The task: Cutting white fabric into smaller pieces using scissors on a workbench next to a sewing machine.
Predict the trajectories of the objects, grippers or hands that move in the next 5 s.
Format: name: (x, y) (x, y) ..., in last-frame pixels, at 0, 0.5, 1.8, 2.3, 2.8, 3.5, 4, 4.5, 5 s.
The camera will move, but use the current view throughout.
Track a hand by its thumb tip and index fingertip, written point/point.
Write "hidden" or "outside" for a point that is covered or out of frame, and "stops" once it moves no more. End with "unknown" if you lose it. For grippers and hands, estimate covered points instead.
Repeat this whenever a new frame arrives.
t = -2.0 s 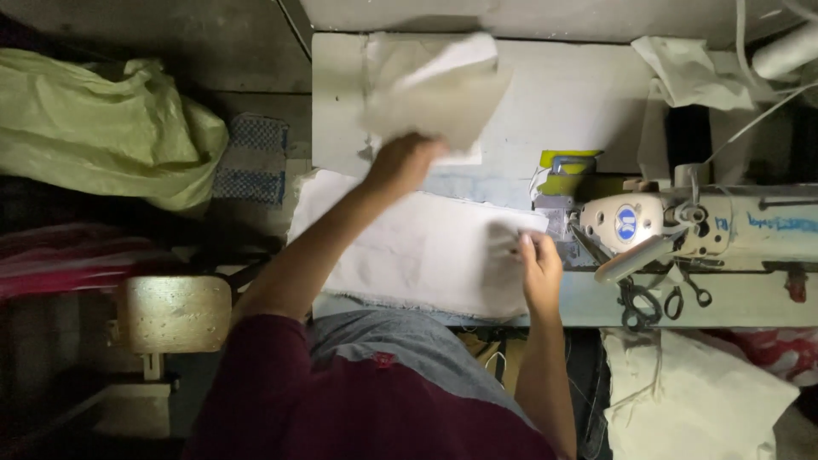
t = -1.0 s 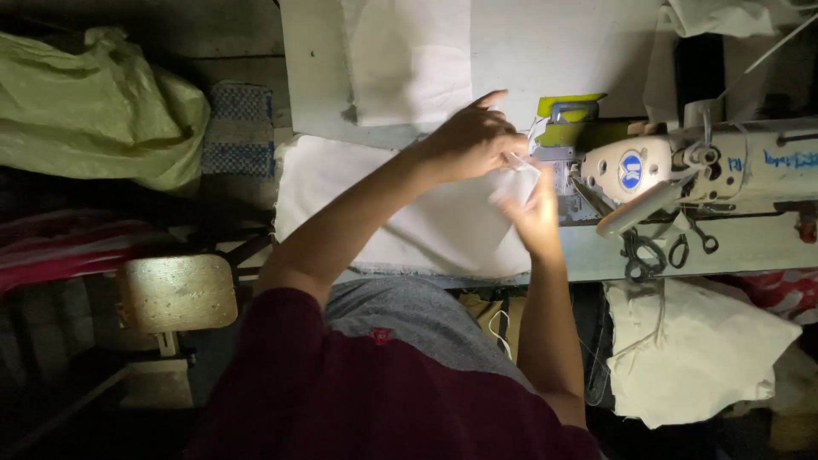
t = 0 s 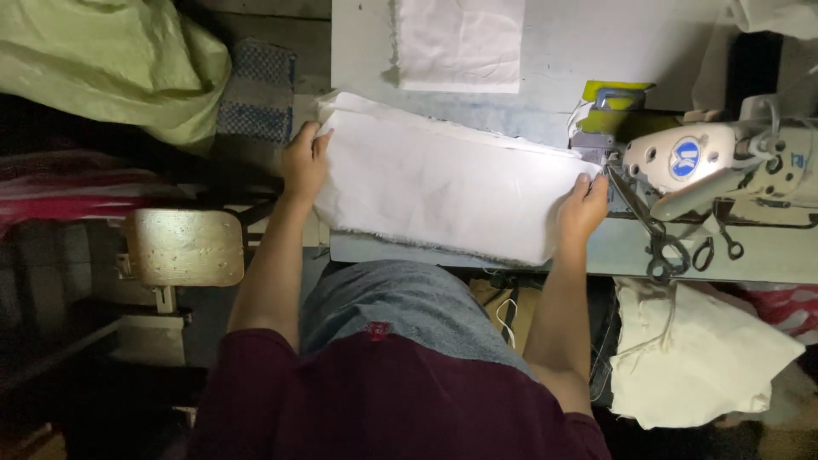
white fabric piece: (447, 187) (443, 174) (420, 148) (420, 148) hidden hidden hidden hidden hidden
white fabric piece: (460, 41) (460, 41) (491, 88) (430, 240) (447, 179) (453, 186) stops
white fabric piece: hidden hidden (464, 24) (464, 24) (464, 24) (464, 24) (465, 64) (466, 59) (507, 32)
left hand: (331, 133)/(323, 132) (313, 116)/(304, 100) (519, 196)/(521, 197) (287, 177)/(291, 160) (338, 114)/(328, 109) (466, 83)/(479, 63) (495, 29)/(492, 28) outside (539, 84)/(554, 90)
right hand: (585, 178)/(586, 176) (577, 171)/(594, 171) (509, 167)/(504, 148) (582, 252)/(589, 244) (579, 180)/(575, 180) (574, 173)/(583, 176) (591, 172)/(592, 175) (558, 169)/(557, 172) (538, 137)/(593, 91)

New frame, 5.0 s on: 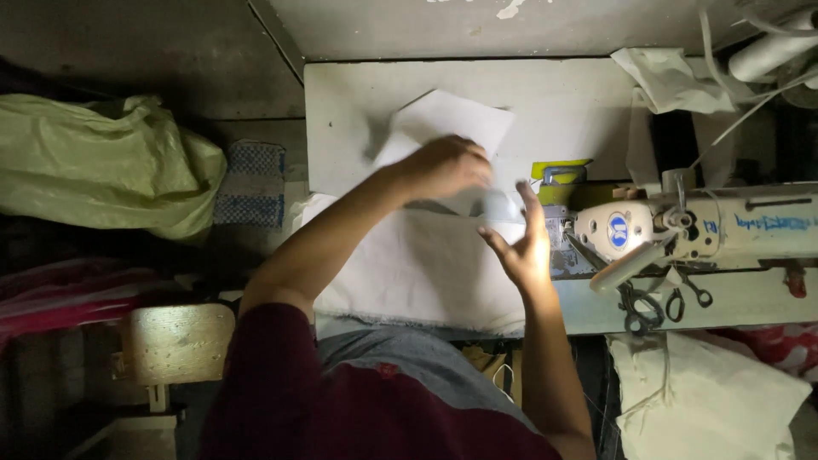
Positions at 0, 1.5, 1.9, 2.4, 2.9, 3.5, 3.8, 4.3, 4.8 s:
white fabric piece: (447, 143) (415, 264) (421, 265) (412, 262) (415, 261) (421, 264) stops
left hand: (479, 184)/(491, 187) (302, 231)/(298, 228) (403, 256)/(404, 252) (476, 295)/(471, 273) (480, 293)/(471, 274) (498, 344)/(511, 313) (498, 341)/(511, 312) (503, 341)/(512, 305) (504, 321)/(504, 293)
right hand: (484, 227)/(525, 185) (526, 247)/(525, 244) (526, 253)/(527, 256) (505, 276)/(509, 270) (520, 335)/(522, 327) (510, 330)/(520, 332) (517, 332)/(527, 331) (514, 324)/(514, 336) (524, 332)/(532, 315)

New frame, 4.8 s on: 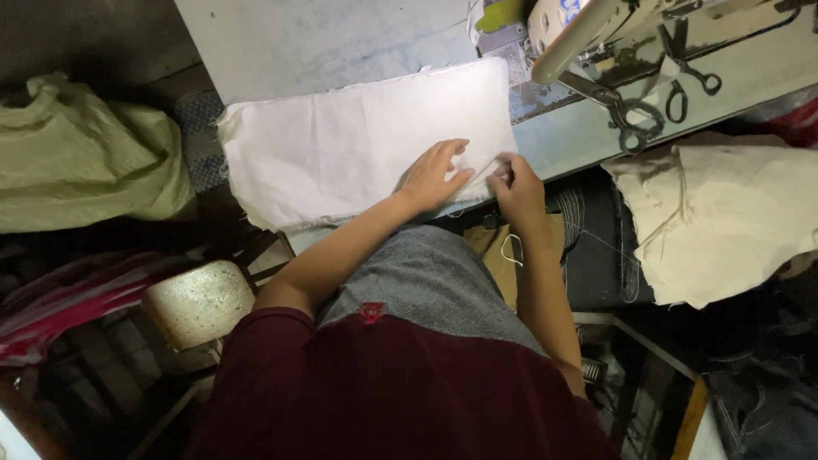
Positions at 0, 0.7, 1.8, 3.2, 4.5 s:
left hand: (471, 173)/(465, 144) (455, 149)/(443, 139) (450, 146)/(446, 163) (444, 163)/(467, 156) (442, 148)/(435, 136)
right hand: (494, 177)/(500, 157) (501, 180)/(490, 160) (490, 157)/(490, 155) (507, 189)/(498, 175) (530, 155)/(528, 148)

